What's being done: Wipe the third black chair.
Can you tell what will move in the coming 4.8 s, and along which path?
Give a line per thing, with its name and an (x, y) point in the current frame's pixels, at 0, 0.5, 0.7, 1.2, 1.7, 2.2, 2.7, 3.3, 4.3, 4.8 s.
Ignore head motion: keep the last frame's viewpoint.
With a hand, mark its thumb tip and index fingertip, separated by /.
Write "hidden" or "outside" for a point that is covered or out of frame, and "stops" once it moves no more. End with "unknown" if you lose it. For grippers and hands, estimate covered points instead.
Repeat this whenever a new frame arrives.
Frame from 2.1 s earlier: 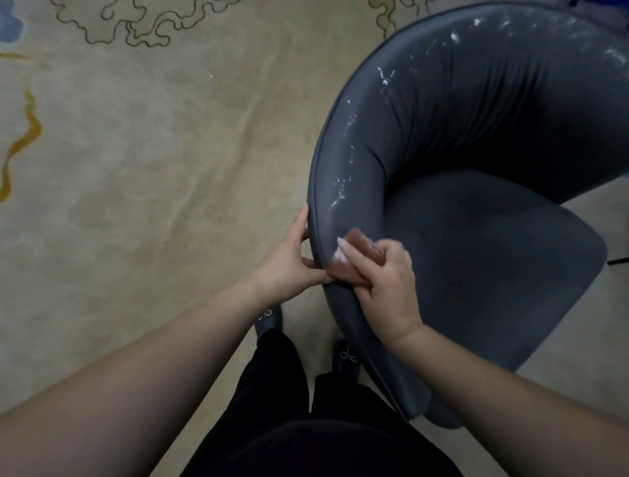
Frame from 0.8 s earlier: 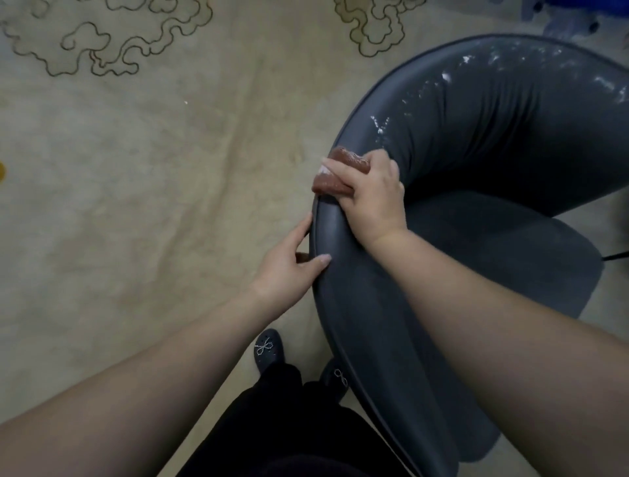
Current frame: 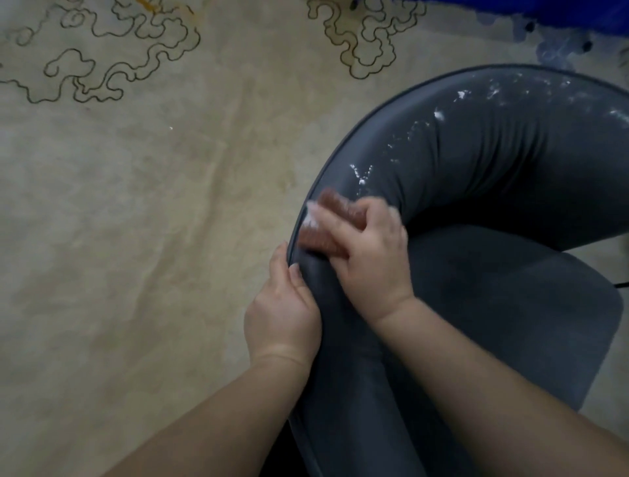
brown cleaning cloth (folded sponge): (329, 223) (328, 174) (330, 231) (353, 219) (364, 195) (341, 170) (326, 145) (366, 194) (391, 190) (389, 285)
right hand: (332, 242)/(316, 201) (315, 188)/(315, 159) (305, 247)/(310, 208) (341, 236)/(340, 194) (355, 207)/(353, 167) (329, 180)/(326, 157) (302, 146)/(318, 135) (343, 200)/(359, 164) (373, 190)/(390, 163) (374, 286)/(379, 268)

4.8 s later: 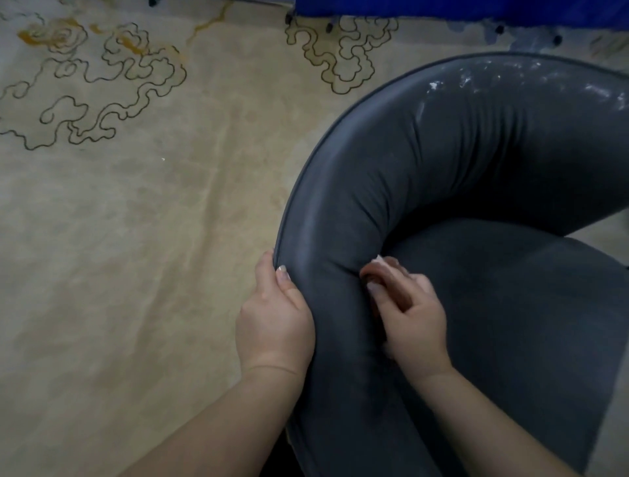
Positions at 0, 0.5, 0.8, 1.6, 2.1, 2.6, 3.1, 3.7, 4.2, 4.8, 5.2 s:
brown cleaning cloth (folded sponge): (384, 282) (393, 290) (384, 278) (397, 240) (416, 152) (415, 186) (420, 197) (408, 207) (410, 186) (439, 121) (436, 124)
left hand: (278, 269)/(271, 245) (273, 269)/(268, 248) (274, 266)/(269, 250) (330, 155)/(321, 127) (366, 87)/(362, 115) (364, 88)/(360, 115) (385, 99)/(377, 80) (387, 95)/(378, 78) stops
right hand: (369, 285)/(372, 265) (382, 274)/(386, 263) (374, 263)/(377, 250) (397, 216)/(403, 207) (403, 147)/(428, 131) (409, 173)/(426, 167) (414, 181)/(428, 181) (413, 187)/(408, 192) (402, 174)/(422, 166) (421, 121)/(456, 96) (422, 126)/(448, 95)

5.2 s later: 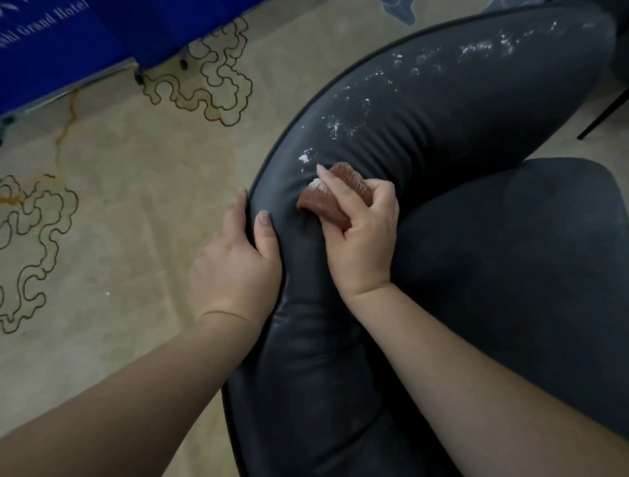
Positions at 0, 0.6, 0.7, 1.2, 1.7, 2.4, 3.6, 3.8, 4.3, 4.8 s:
brown cleaning cloth (folded sponge): (333, 196) (344, 245) (338, 232) (342, 201) (334, 132) (307, 156) (377, 66) (344, 80) (371, 54) (340, 109)
left hand: (261, 213)/(241, 184) (258, 213)/(242, 188) (259, 213)/(241, 186) (258, 214)/(241, 187) (261, 214)/(243, 185) (261, 220)/(251, 181) (300, 117)/(308, 119) (295, 116)/(306, 119) (297, 118)/(306, 118) (304, 119)/(308, 108)
right hand: (320, 204)/(325, 162) (329, 250)/(343, 209) (318, 241)/(328, 199) (327, 214)/(340, 166) (316, 143)/(323, 93) (279, 167)/(295, 125) (352, 63)/(370, 39) (319, 85)/(328, 64) (345, 54)/(354, 39) (317, 127)/(324, 82)

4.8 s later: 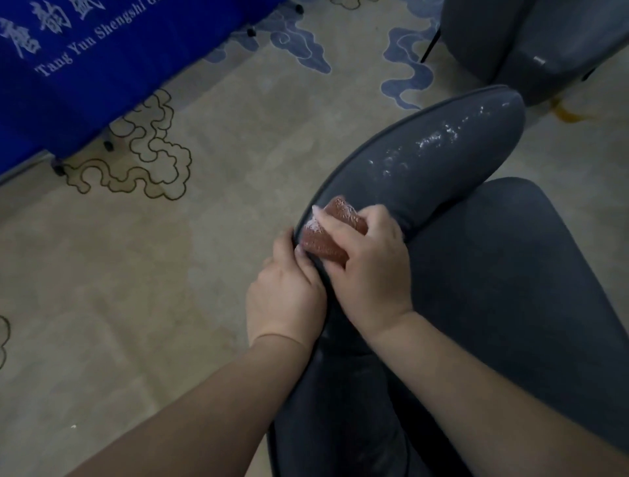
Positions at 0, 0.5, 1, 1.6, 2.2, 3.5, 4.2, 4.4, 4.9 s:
brown cleaning cloth (folded sponge): (332, 230) (392, 191) (426, 166) (407, 145) (387, 161) (472, 115) (485, 119) (427, 159) (426, 151)
left hand: (298, 245)/(294, 226) (313, 243)/(300, 205) (342, 177)/(338, 153) (344, 180)/(341, 155) (343, 179)/(343, 154) (412, 125)/(414, 101) (401, 125)/(403, 111) (392, 125)/(394, 120) (392, 124)/(396, 123)
right hand: (313, 250)/(311, 209) (377, 193)/(399, 160) (405, 170)/(443, 139) (389, 143)/(407, 122) (372, 164)/(383, 142) (464, 108)/(484, 91) (476, 111)/(499, 96) (409, 159)/(428, 137) (412, 150)/(435, 123)

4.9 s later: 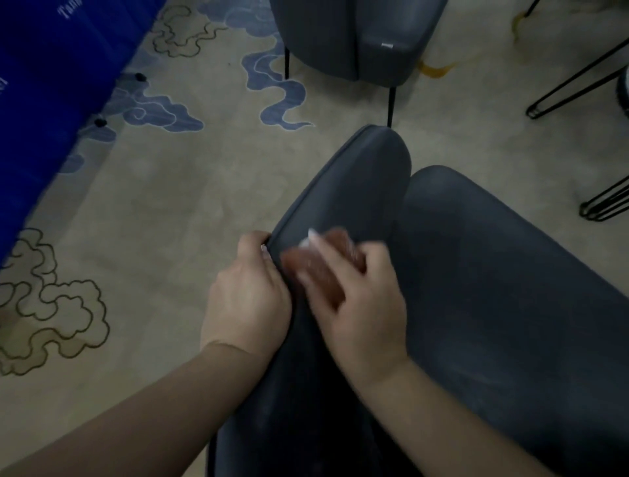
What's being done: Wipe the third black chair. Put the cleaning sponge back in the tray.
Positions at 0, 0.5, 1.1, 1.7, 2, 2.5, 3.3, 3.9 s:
brown cleaning cloth (folded sponge): (320, 266) (311, 190) (336, 299) (380, 446) outside outside (76, 262) (191, 51)
left hand: (265, 247)/(272, 235) (266, 249)/(275, 241) (266, 247)/(272, 241) (254, 315)/(242, 271) outside/(188, 430) outside outside (84, 23)/(117, 6)
right hand: (304, 273)/(314, 228) (296, 196)/(300, 164) (319, 309)/(327, 268) (365, 437)/(366, 375) outside outside (72, 254)/(84, 198) (196, 49)/(206, 20)

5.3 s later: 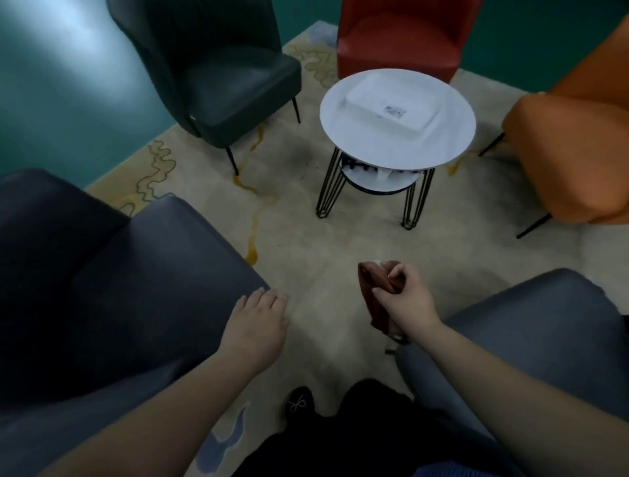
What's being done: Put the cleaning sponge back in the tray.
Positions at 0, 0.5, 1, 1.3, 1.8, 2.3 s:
brown cleaning cloth (folded sponge): (379, 297) (402, 211) (404, 142) (400, 113) (412, 97) (417, 93)
left hand: (287, 313)/(286, 286) (314, 212)/(313, 194) (335, 134)/(336, 122) (334, 108)/(337, 99) (357, 97)/(360, 90) (375, 105)/(382, 89)
right hand: (376, 289)/(392, 280) (399, 203)/(412, 196) (400, 137)/(411, 131) (397, 109)/(409, 103) (409, 94)/(420, 89) (413, 92)/(424, 87)

